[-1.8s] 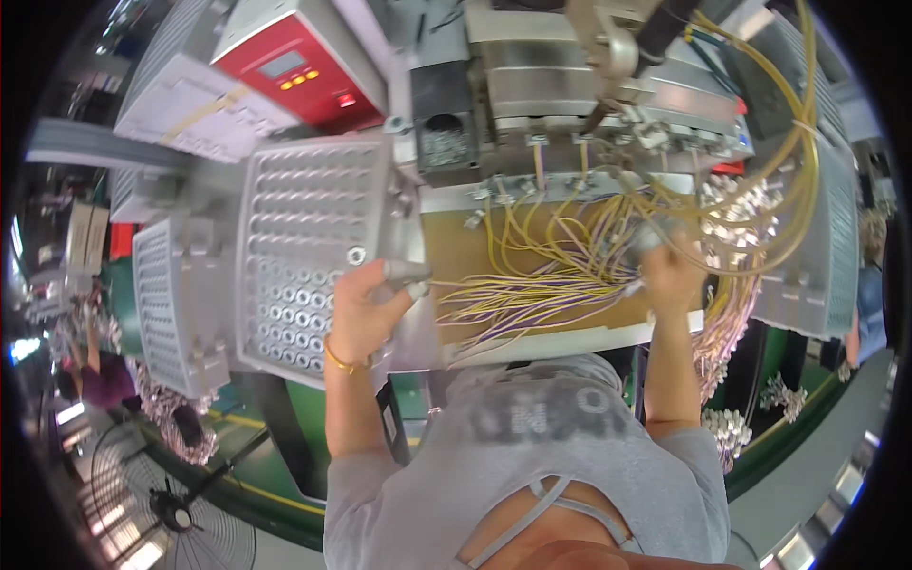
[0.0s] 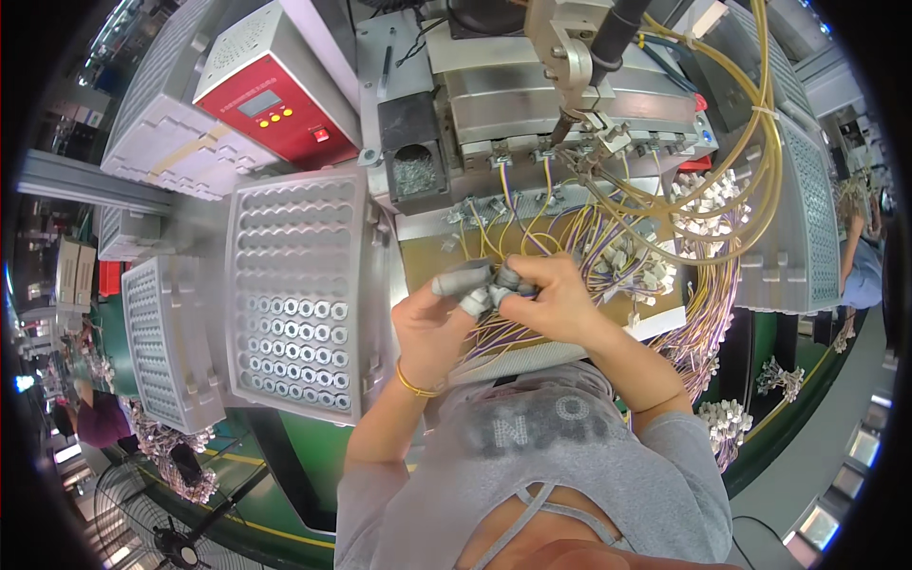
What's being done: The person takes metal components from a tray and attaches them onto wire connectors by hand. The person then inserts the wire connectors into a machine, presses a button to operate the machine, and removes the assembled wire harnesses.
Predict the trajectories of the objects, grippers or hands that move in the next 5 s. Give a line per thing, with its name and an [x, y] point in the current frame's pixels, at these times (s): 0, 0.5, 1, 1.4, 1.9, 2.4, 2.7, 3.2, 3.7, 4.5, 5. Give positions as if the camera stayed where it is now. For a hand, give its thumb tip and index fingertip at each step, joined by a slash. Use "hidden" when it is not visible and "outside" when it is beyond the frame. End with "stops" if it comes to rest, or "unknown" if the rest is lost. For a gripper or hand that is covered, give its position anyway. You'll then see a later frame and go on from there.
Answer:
yellow and purple wire harness: [524, 295] [623, 249] [668, 214] [668, 211] [674, 199] hidden hidden hidden hidden hidden hidden
yellow and purple wire harness: hidden hidden hidden hidden hidden hidden [474, 294] [495, 260] [501, 269] [521, 292] [534, 247]
round metal component: [494, 279] [624, 212] [678, 177] [678, 173] hidden hidden hidden hidden hidden hidden hidden
round metal component: [254, 304] [254, 304] [254, 304] [254, 304] [254, 304] [254, 304] [254, 304] [263, 294] [272, 285] [495, 284] [513, 210]
left hand: [482, 299]/[479, 271] [537, 292]/[536, 257] [473, 288]/[473, 267] [450, 284]/[448, 265] [418, 282]/[419, 258] [429, 305]/[430, 283] [431, 300]/[427, 279] [301, 277]/[287, 265] [281, 287]/[267, 271] [483, 299]/[479, 269] [496, 287]/[495, 254]
right hand: [508, 299]/[518, 294] [623, 218]/[625, 217] [689, 178]/[683, 190] [688, 176]/[678, 177] [687, 156]/[676, 156] [481, 304]/[475, 290] [473, 295]/[460, 272] [492, 268]/[490, 259] [500, 269]/[498, 266] [504, 297]/[513, 291] [518, 223]/[514, 222]

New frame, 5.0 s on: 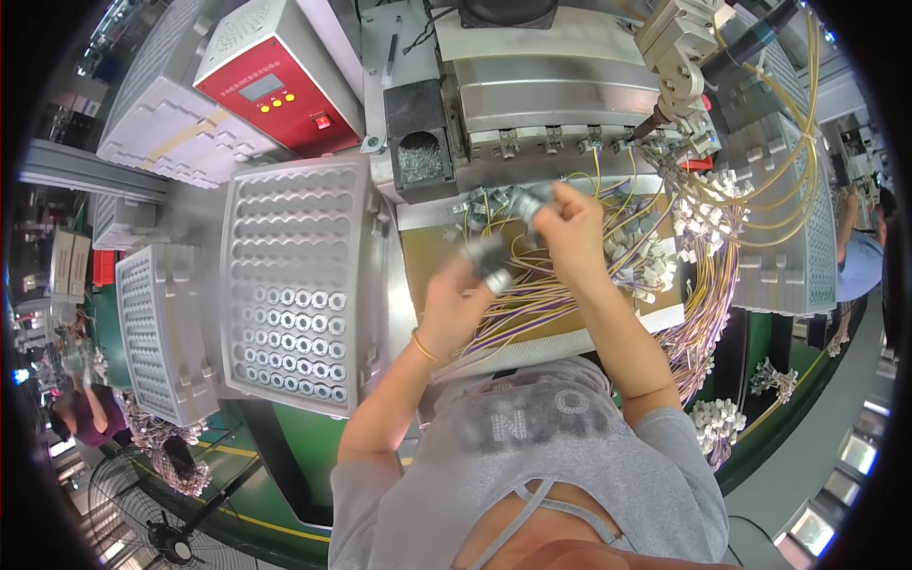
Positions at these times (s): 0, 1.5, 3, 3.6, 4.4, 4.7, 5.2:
yellow and purple wire harness: [539, 239] [523, 198] stops
yellow and purple wire harness: hidden [462, 286] [502, 263] [512, 278] [520, 273] [568, 235] [556, 221]
round metal component: [519, 201] [509, 148] stops
round metal component: [261, 295] [261, 295] [260, 293] [465, 265] [489, 246] [569, 165] [552, 146]
left hand: [498, 279]/[498, 246] [426, 287]/[431, 268] [266, 287]/[249, 276] [461, 295]/[453, 255] [475, 254]/[483, 228] [484, 287]/[499, 268] [442, 284]/[452, 270]
right hand: [522, 214]/[518, 214] [475, 284]/[466, 268] [478, 263]/[478, 261] [484, 282]/[490, 276] [496, 252]/[495, 252] [570, 176]/[565, 178] [565, 159]/[560, 169]

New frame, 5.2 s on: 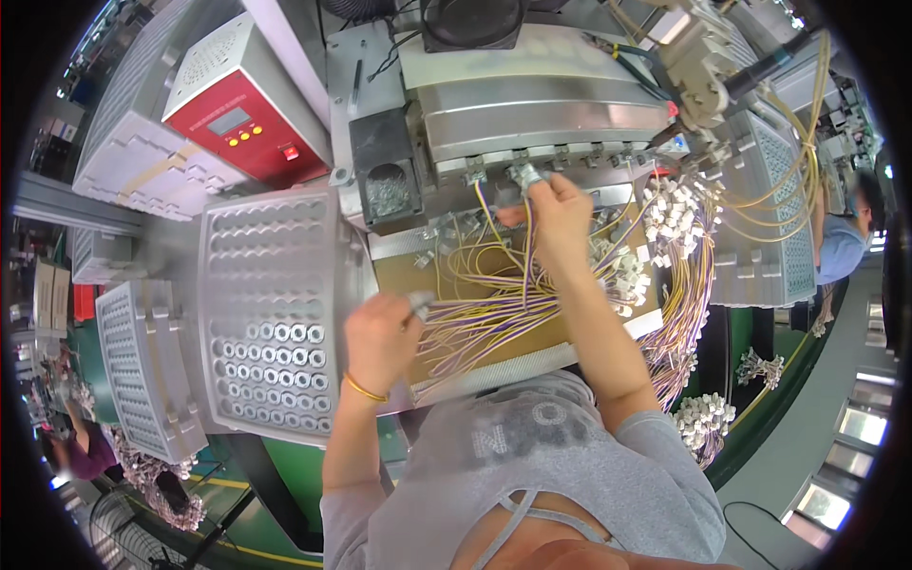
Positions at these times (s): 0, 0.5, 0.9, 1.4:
yellow and purple wire harness: [529, 242] [533, 235] [534, 239] [539, 214]
left hand: [419, 311]/[428, 296] [413, 308]/[410, 288] [422, 320]/[420, 297] [310, 309]/[294, 290]
right hand: [536, 179]/[530, 189] [531, 168]/[524, 191] [535, 170]/[537, 193] [499, 293]/[484, 282]

